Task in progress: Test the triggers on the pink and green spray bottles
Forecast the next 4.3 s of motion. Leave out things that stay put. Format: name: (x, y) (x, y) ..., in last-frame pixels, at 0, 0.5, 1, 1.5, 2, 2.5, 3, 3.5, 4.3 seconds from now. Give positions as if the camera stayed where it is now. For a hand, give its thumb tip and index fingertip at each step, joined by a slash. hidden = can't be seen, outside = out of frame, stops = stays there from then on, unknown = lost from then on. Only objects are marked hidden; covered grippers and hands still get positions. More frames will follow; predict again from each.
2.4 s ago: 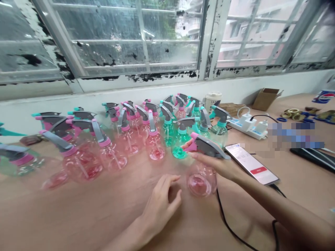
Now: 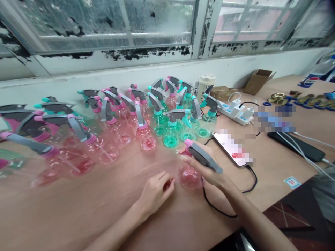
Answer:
pink spray bottle: (193, 169) (193, 166) (192, 172) (193, 172) (193, 173) (190, 174) (190, 178) (172, 175) (124, 155)
left hand: (172, 180)/(172, 186) (169, 175)/(170, 167) (166, 175)/(168, 164) (166, 174)/(168, 164) (165, 174)/(168, 164) (166, 174)/(167, 166) (165, 174)/(168, 165) (179, 192)/(167, 164) (131, 164)/(112, 152)
right hand: (182, 158)/(183, 156) (183, 156)/(182, 147) (182, 159)/(185, 159) (183, 168)/(180, 142) (181, 165)/(185, 168) (179, 168)/(176, 147) (177, 165)/(179, 167) (157, 167)/(159, 149) (185, 132)/(184, 128)

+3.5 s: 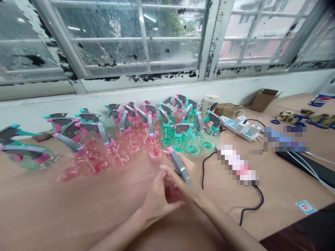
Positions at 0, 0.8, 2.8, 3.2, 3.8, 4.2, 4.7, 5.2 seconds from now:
pink spray bottle: (175, 180) (135, 159) (133, 154) stops
green spray bottle: hidden hidden (166, 108) (158, 80) (169, 161) (159, 186) (157, 191) (151, 189)
pink spray bottle: hidden hidden (177, 113) (173, 94) (213, 174) (189, 186) (188, 187) (192, 189)
left hand: (181, 200)/(172, 170) (140, 167)/(126, 155) unknown
right hand: (163, 169)/(166, 155) (187, 141)/(187, 138) (166, 100)/(166, 97) (171, 66)/(170, 63) (203, 123)/(198, 114) (169, 166)/(165, 161) (183, 156)/(177, 148) (184, 198)/(182, 154)

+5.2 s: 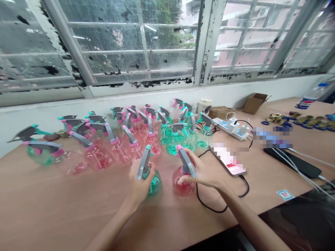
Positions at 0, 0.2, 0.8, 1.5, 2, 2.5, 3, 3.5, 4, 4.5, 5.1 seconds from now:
green spray bottle: (150, 177) (154, 175) (158, 172) (156, 176) (156, 177) (158, 177) (158, 178) (158, 172) stops
pink spray bottle: (184, 176) (184, 175) (183, 171) (176, 157) stops
left hand: (152, 165)/(151, 165) (156, 163)/(157, 161) (165, 160)/(156, 144) (160, 167)/(169, 156) (165, 163)/(162, 168) (167, 164)/(170, 158) (165, 162)/(163, 167) (165, 159)/(168, 155) (163, 159)/(163, 164) (165, 160)/(168, 155) (165, 159)/(165, 162)
right hand: (177, 182)/(176, 148) (174, 168)/(177, 151) (174, 168)/(181, 151) (172, 162)/(176, 148) (208, 187)/(210, 184) (203, 177)/(204, 173) (191, 162)/(178, 143) (189, 145)/(182, 138) (177, 173)/(172, 154) (174, 171)/(173, 155) (175, 171)/(175, 155)

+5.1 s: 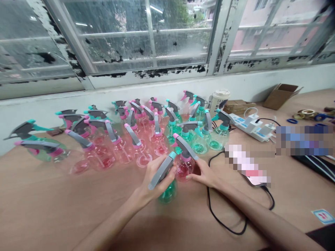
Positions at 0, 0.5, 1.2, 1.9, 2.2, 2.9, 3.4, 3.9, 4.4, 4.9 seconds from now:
green spray bottle: (166, 183) (166, 180) (165, 180) (174, 157) (175, 153) stops
pink spray bottle: (185, 162) (185, 162) (186, 163) (208, 184) (202, 199) (164, 205) (156, 199) (158, 188) (161, 187) (162, 183)
left hand: (175, 168)/(175, 171) (175, 166)/(178, 158) (173, 163)/(174, 161) (180, 141)/(177, 133) (184, 143)/(172, 128) (170, 190)/(169, 168) (162, 184)/(169, 172) (168, 171)/(169, 175) (171, 172)/(174, 169) (172, 168)/(174, 164)
right hand: (185, 178)/(184, 157) (186, 178)/(185, 157) (186, 179)/(185, 159) (211, 203)/(206, 177) (207, 230)/(202, 181) (154, 236)/(163, 188) (197, 168)/(199, 166) (188, 160)/(193, 163) (194, 152)/(197, 160) (193, 152)/(198, 160)

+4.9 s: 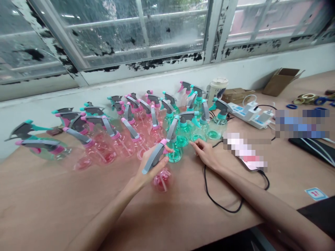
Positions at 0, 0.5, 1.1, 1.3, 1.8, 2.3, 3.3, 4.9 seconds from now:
pink spray bottle: (160, 172) (160, 175) (163, 175) (162, 176) (163, 177) (163, 178) (161, 174) (153, 154)
left hand: (169, 158)/(172, 154) (167, 164)/(168, 165) (170, 165)/(177, 157) (170, 165)/(175, 160) (172, 169)/(177, 163) (172, 170)/(177, 165) (165, 158)/(158, 150) unknown

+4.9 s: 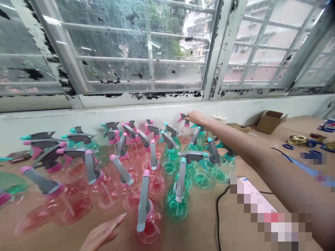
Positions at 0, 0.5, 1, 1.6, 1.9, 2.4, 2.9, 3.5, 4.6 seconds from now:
pink spray bottle: hidden (197, 101) hidden outside outside outside outside outside outside
green spray bottle: hidden (205, 116) hidden outside outside hidden outside outside outside

